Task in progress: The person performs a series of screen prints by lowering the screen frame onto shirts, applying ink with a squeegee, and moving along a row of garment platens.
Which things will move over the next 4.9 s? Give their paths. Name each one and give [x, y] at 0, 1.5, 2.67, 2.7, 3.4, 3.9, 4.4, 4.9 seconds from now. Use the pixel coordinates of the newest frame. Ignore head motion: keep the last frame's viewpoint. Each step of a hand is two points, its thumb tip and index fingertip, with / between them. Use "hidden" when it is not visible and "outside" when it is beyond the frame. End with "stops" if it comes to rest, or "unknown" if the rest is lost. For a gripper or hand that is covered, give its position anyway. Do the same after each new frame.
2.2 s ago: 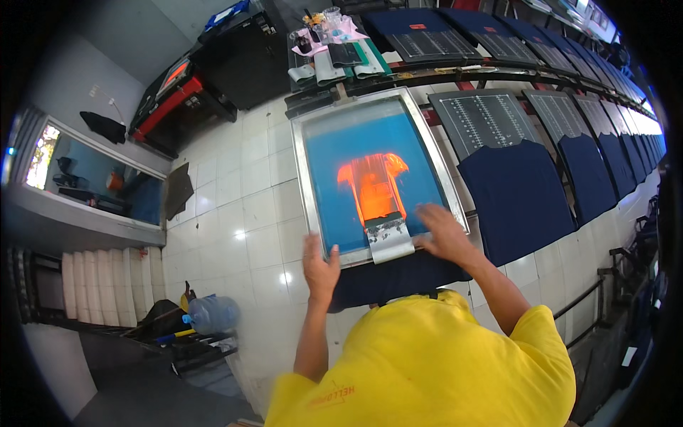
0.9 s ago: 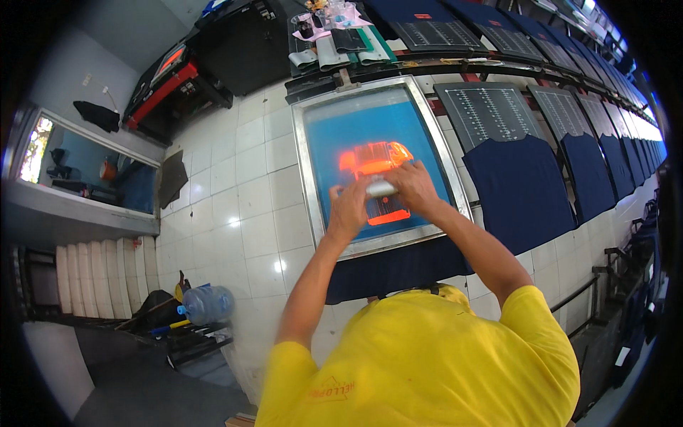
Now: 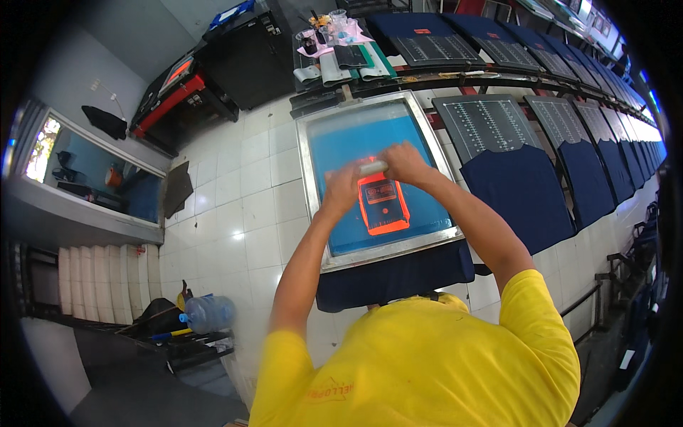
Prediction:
aluminum screen frame with blue mesh: [376, 177] [374, 175] [429, 181] [439, 180] [493, 161] [487, 153] stops
metal-handled squeegee: [370, 169] [531, 207] stops
left hand: [359, 168]/[361, 163] [319, 243]/[301, 234] [383, 250]/[366, 233] [393, 250]/[376, 233] [466, 210]/[451, 195] [455, 200]/[438, 186] [457, 201]/[440, 187] [462, 197]/[443, 185]
right hand: [387, 170]/[383, 165] [438, 211]/[449, 193] [503, 208]/[510, 194] [509, 208]/[516, 193] [544, 187]/[548, 178] [540, 179]/[543, 170] stops

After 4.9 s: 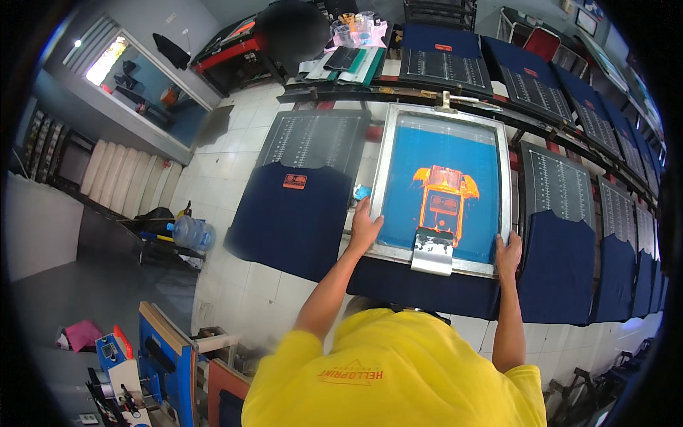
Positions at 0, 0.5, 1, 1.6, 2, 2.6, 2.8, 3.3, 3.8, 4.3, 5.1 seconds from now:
metal-handled squeegee: [433, 252] [435, 252] [437, 237] [440, 167] [451, 178] [441, 230] [438, 248] [436, 252] [436, 252] [436, 252] [436, 245]
left hand: [380, 216]/[368, 198] [394, 259]/[396, 255] [426, 262]/[437, 274] [425, 266]/[431, 279] [425, 266]/[430, 279] [425, 267]/[430, 279] [425, 269]/[431, 278] [398, 268]/[404, 263] [375, 225]/[366, 210] [374, 226]/[364, 210] [422, 254]/[429, 241]
right hand: [498, 237]/[511, 231] [450, 279]/[451, 252] [453, 251]/[449, 234] [450, 175]/[448, 164] [462, 186]/[457, 176] [455, 247]/[453, 230] [446, 271]/[446, 250] [484, 245]/[500, 231] [495, 240]/[507, 237] [486, 245]/[502, 231] [447, 266]/[445, 247]

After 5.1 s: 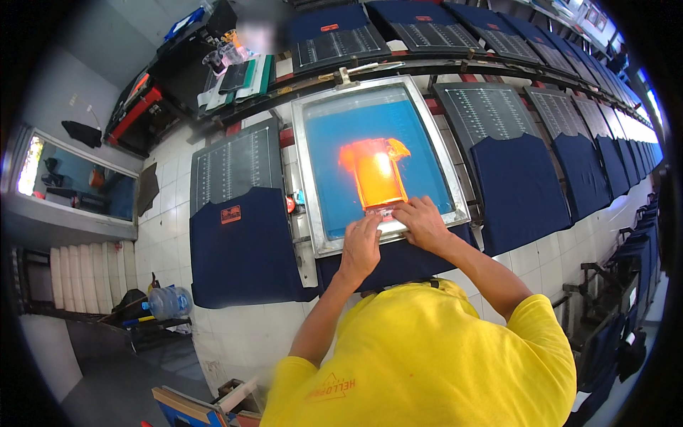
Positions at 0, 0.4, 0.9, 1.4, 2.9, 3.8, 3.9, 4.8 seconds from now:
aluminum screen frame with blue mesh: [374, 162] [374, 162] [374, 162] [374, 162] [374, 162] [367, 159] [371, 158] [501, 152]
metal-handled squeegee: [387, 219] [379, 183] [387, 222] [377, 173] [386, 229] stops
left hand: [377, 232]/[379, 217] [366, 193]/[369, 179] [379, 241]/[382, 225] [364, 176]/[367, 168] [344, 234]/[332, 220] [314, 217]/[303, 207] [313, 217]/[300, 205] [451, 201]/[438, 186]
right hand: [408, 233]/[397, 216] [391, 187]/[386, 179] [406, 230]/[398, 220] [388, 174]/[385, 167] [422, 213]/[430, 190] [439, 193]/[450, 181] [437, 192]/[448, 180] [543, 181]/[549, 170]

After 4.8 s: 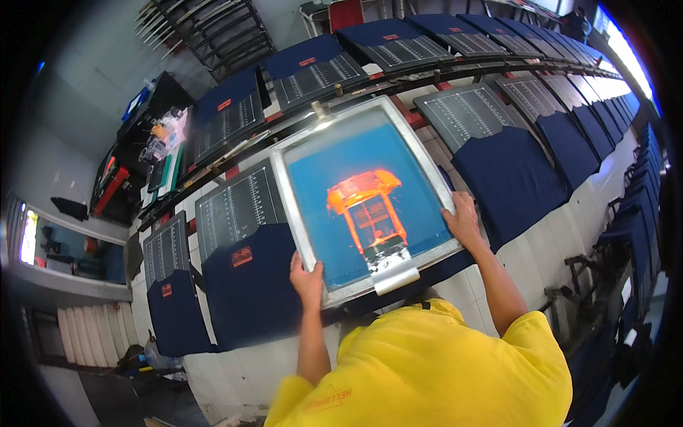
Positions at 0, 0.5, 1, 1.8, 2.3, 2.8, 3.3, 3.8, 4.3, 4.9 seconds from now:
aluminum screen frame with blue mesh: [364, 200] [374, 182] [375, 180] [373, 180] [370, 182] [374, 183] [373, 180] [371, 180] [374, 182] [381, 182]
metal-handled squeegee: [392, 268] [392, 268] [392, 268] [392, 268] [399, 243] [392, 226] [389, 157] [374, 169] [395, 219] [405, 234]
left hand: [317, 263]/[304, 250] [333, 241]/[318, 232] [332, 238]/[321, 229] [334, 236]/[315, 232] [371, 270]/[372, 266] [396, 253]/[411, 256] [397, 256]/[410, 262] [397, 256]/[410, 263] [398, 257]/[411, 262] [392, 272]/[398, 273]
right hand: [443, 211]/[451, 195] [447, 192]/[453, 181] [445, 192]/[452, 182] [443, 188]/[451, 175] [426, 250]/[412, 226] [415, 225]/[403, 213] [402, 160]/[396, 150] [388, 173]/[384, 165] [413, 228]/[401, 213] [415, 237]/[414, 220]

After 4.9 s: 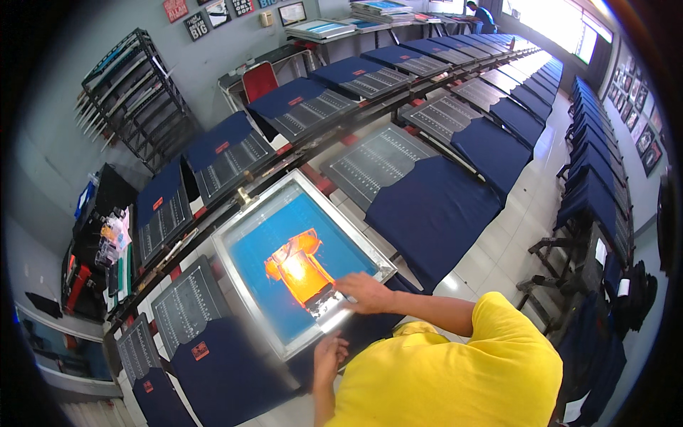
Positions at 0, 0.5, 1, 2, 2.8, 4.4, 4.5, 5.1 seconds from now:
metal-handled squeegee: [329, 307] [331, 310] [331, 310] [330, 306] [317, 285] [314, 277] [328, 293] [334, 312]
left hand: [334, 339]/[341, 338] [275, 336]/[257, 334] [278, 334]/[266, 329] [323, 333]/[317, 320] [306, 301]/[301, 287] [299, 299]/[296, 283] [318, 316]/[313, 302] [314, 328]/[301, 317]
right hand: [343, 304]/[338, 289] [362, 256]/[371, 241] [368, 254]/[374, 242] [359, 310]/[341, 298] [322, 280]/[318, 279] [321, 278]/[315, 275] [339, 293]/[330, 290] [349, 301]/[341, 280]

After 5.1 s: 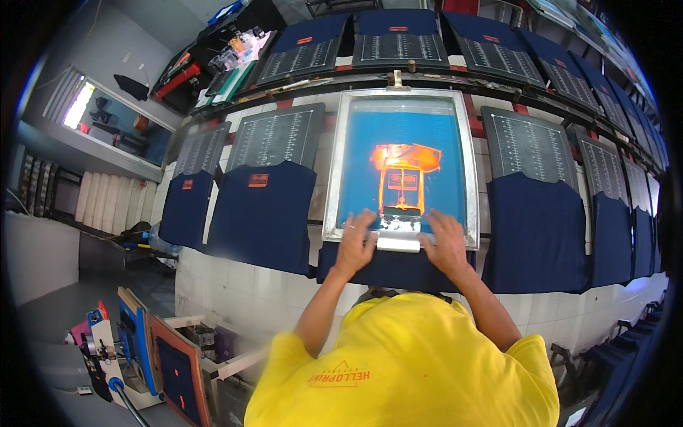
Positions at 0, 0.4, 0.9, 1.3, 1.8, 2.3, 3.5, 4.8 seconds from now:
aluminum screen frame with blue mesh: [403, 168] [405, 163] [404, 166] [431, 168] [532, 187] [536, 179] [530, 177] [539, 181]
metal-handled squeegee: [399, 231] [399, 231] [399, 231] [399, 231] [399, 231] [399, 231] [399, 231] [526, 182]
left hand: [373, 234]/[371, 216] [337, 208]/[319, 196] [334, 207]/[325, 193] [353, 215]/[345, 201] [473, 230]/[464, 213] [486, 212]/[479, 200] [484, 214]/[472, 201] [530, 250]/[534, 261]
right hand: [421, 238]/[430, 215] [460, 213]/[477, 200] [460, 209]/[474, 198] [487, 211]/[499, 202] [568, 231]/[577, 219] [567, 217]/[575, 207] [564, 214]/[573, 206] [557, 197]/[556, 185]

